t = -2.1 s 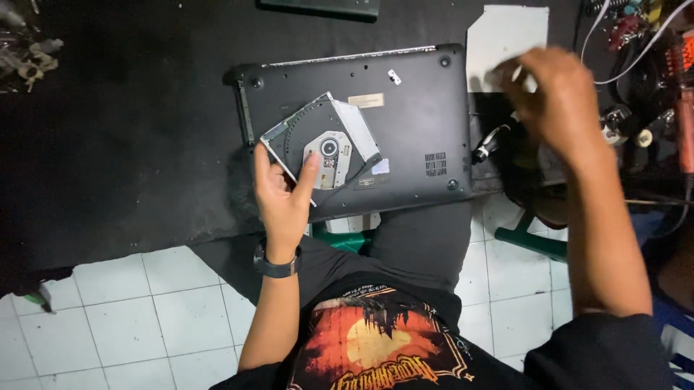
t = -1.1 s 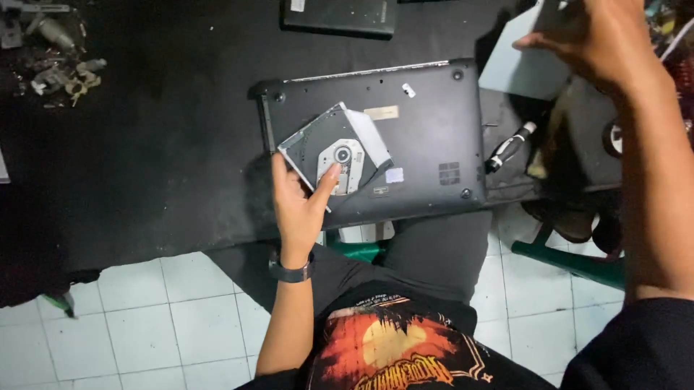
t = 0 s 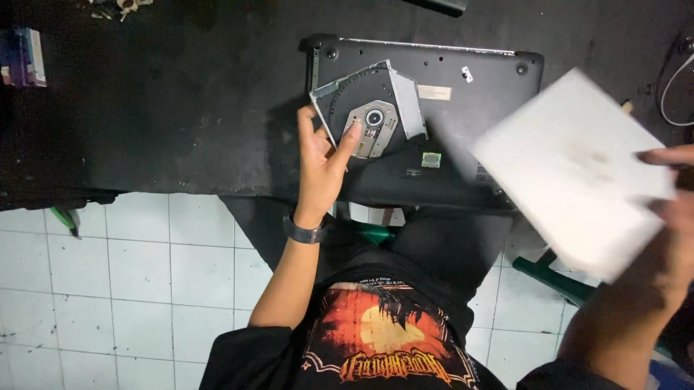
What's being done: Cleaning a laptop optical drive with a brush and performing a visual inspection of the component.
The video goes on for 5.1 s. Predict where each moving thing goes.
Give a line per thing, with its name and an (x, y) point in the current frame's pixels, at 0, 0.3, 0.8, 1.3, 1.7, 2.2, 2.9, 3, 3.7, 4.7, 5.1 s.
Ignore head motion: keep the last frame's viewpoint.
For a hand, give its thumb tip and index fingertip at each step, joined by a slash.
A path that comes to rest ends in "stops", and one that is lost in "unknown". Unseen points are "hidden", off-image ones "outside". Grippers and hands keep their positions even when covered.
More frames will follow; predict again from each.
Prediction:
slim laptop optical drive: (367, 113) (380, 114) (408, 122) (411, 133) (414, 135) (413, 136) (413, 143) (416, 145) (418, 152) (444, 114) (441, 108)
silver metal drive cover plate: (575, 171) (511, 135) (413, 141) (414, 145) (416, 143) (415, 142) (413, 154) (415, 154) (418, 160) (446, 116) (443, 107)
left hand: (358, 124)/(332, 104) (344, 115)/(335, 94) (357, 125)/(363, 110) (374, 125)/(382, 104) (371, 135)/(381, 120) (369, 134)/(379, 123) (370, 146)/(383, 134) (371, 146)/(390, 133) (424, 160)/(415, 145) (407, 99)/(417, 89) (395, 110)/(409, 99)
right hand: (646, 207)/(656, 152) (536, 160)/(564, 138) (459, 131)/(464, 113) (462, 128)/(463, 112) (460, 126)/(464, 108) (461, 122)/(466, 109) (465, 147)/(461, 143) (465, 149)/(463, 144) (463, 147)/(456, 142) (499, 103)/(500, 97) (477, 107)/(499, 97)

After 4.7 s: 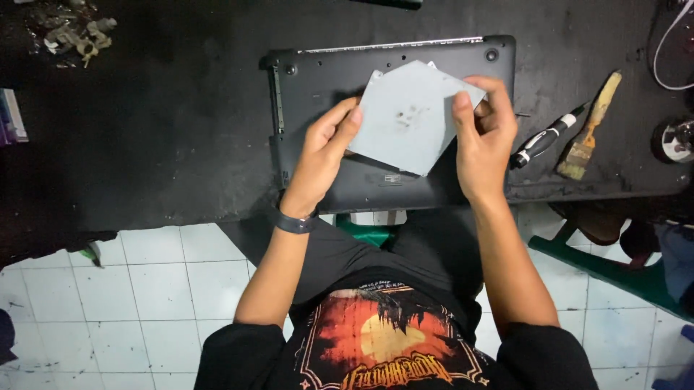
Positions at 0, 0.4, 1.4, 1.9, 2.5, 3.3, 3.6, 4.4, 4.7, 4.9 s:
slim laptop optical drive: (407, 117) (401, 112) (442, 118) (458, 120) (472, 105) (459, 124) (448, 126) (406, 108) (406, 129) (417, 171)
silver metal drive cover plate: (412, 117) (405, 109) (458, 120) (488, 112) (524, 102) (471, 122) (453, 129) (408, 105) (406, 127) (410, 181)
left hand: (361, 110)/(375, 96) (351, 122)/(367, 108) (435, 165)/(431, 145) (452, 165)/(456, 133) (463, 162)/(481, 129) (440, 154)/(450, 116) (447, 190)/(434, 120) (344, 131)/(380, 103) (351, 157)/(358, 134) (372, 204)/(347, 154)
right hand: (464, 98)/(466, 91) (439, 105)/(461, 92) (411, 129)/(440, 75) (423, 127)/(430, 97) (460, 135)/(456, 88) (468, 138)/(523, 56) (454, 125)/(510, 55) (446, 115)/(471, 65) (445, 153)/(471, 126) (442, 191)/(481, 175)

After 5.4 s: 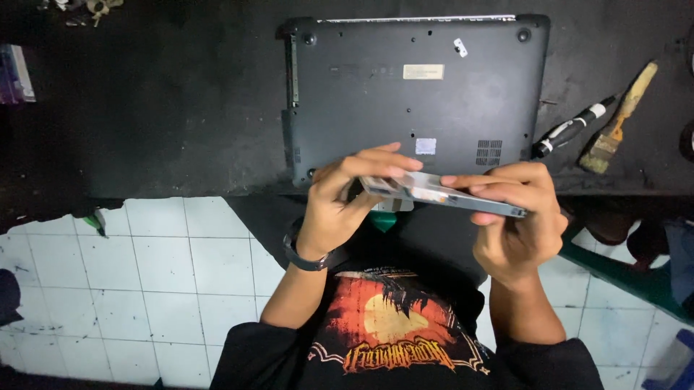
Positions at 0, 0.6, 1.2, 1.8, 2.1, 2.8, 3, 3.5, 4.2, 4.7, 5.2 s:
slim laptop optical drive: (441, 195) (391, 164) (386, 171) (418, 216) (409, 216) (427, 222) (434, 207) (432, 205) (428, 209) (424, 204) (423, 229)
silver metal drive cover plate: (445, 203) (393, 179) (392, 189) (408, 231) (406, 237) (420, 238) (430, 236) (453, 227) (451, 224) (455, 212) (426, 240)
left hand: (403, 190)/(403, 175) (369, 164)/(385, 134) (370, 163)/(388, 142) (364, 224)/(459, 183) (385, 231)/(432, 225) (395, 257)/(447, 201) (391, 242)/(454, 187) (378, 243)/(455, 173) (391, 258)/(449, 180) (393, 259)/(442, 175) (389, 258)/(430, 213)
right hand: (477, 215)/(479, 190) (426, 205)/(431, 203) (411, 222)/(425, 207) (459, 194)/(436, 199) (411, 223)/(436, 199) (417, 231)/(433, 223) (427, 234)/(445, 224) (424, 234)/(430, 230) (427, 233)/(424, 236) (432, 232)/(425, 234) (419, 236)/(425, 215)

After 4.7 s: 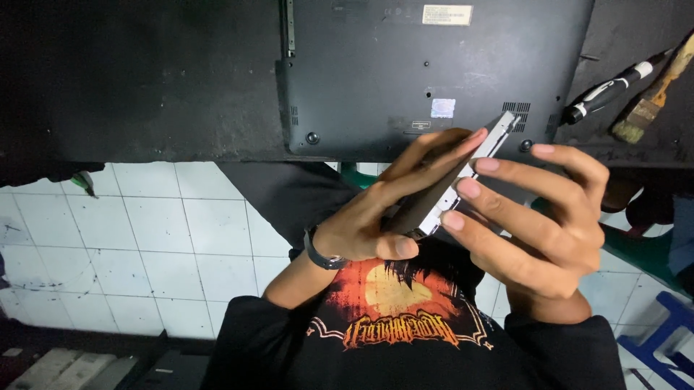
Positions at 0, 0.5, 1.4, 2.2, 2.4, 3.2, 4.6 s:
slim laptop optical drive: (450, 184) (442, 209) (433, 224) (395, 124) (386, 123) (416, 143) (437, 151)
silver metal drive cover plate: (488, 195) (445, 222) (433, 234) (401, 135) (427, 158) (445, 173) (434, 165)
left hand: (412, 249)/(473, 148) (401, 240)/(448, 190) (417, 225)/(439, 200) (332, 160)/(382, 114) (322, 157)/(379, 126) (332, 198)/(414, 129) (349, 221)/(409, 144)
right hand: (457, 217)/(449, 219) (438, 219)/(446, 194) (447, 230)/(457, 204) (429, 145)/(463, 95) (453, 139)/(491, 121) (491, 152)/(514, 128) (487, 142)/(518, 136)

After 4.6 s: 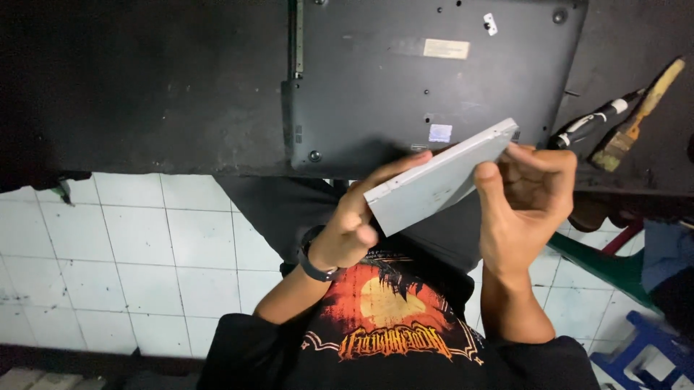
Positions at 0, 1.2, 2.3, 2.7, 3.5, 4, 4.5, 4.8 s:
slim laptop optical drive: (442, 171) (433, 172) (441, 227) (448, 221) (422, 195) (426, 210) (452, 210) (453, 213)
silver metal drive cover plate: (439, 184) (434, 181) (442, 243) (449, 243) (423, 205) (428, 218) (458, 227) (459, 229)
left hand: (362, 236)/(416, 164) (403, 184)/(388, 169) (436, 235)/(448, 220) (446, 245)/(453, 220) (404, 199)/(405, 181) (403, 216)/(408, 194) (396, 222)/(392, 209) (402, 224)/(400, 211)
right hand: (487, 164)/(515, 160) (471, 175)/(498, 161) (485, 242)/(479, 220) (496, 232)/(492, 213) (444, 214)/(456, 195) (476, 228)/(494, 213) (484, 235)/(500, 197) (500, 230)/(499, 217)

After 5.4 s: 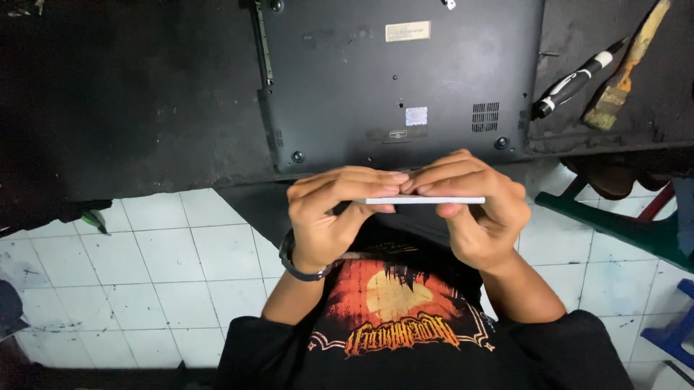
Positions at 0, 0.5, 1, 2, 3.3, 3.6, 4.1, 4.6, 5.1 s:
slim laptop optical drive: (418, 196) (376, 165) (399, 136) (405, 81) (425, 112) (426, 109) (387, 114) stops
silver metal drive cover plate: (423, 202) (376, 165) (400, 134) (405, 83) (427, 129) (427, 121) (390, 120) stops
left hand: (387, 197)/(393, 189) (331, 194)/(328, 123) (379, 186)/(357, 148) (390, 82)/(383, 66) (417, 134)/(412, 121) (418, 127)/(414, 111) (375, 114)/(376, 102) (377, 127)/(371, 112) (373, 128)/(370, 112)
right hand: (442, 205)/(433, 192) (420, 165)/(430, 157) (434, 158)/(424, 160) (477, 71)/(478, 41) (451, 93)/(456, 95) (447, 92)/(456, 90) (482, 65)/(465, 67) (468, 52)/(458, 46) (437, 0)/(444, 1)

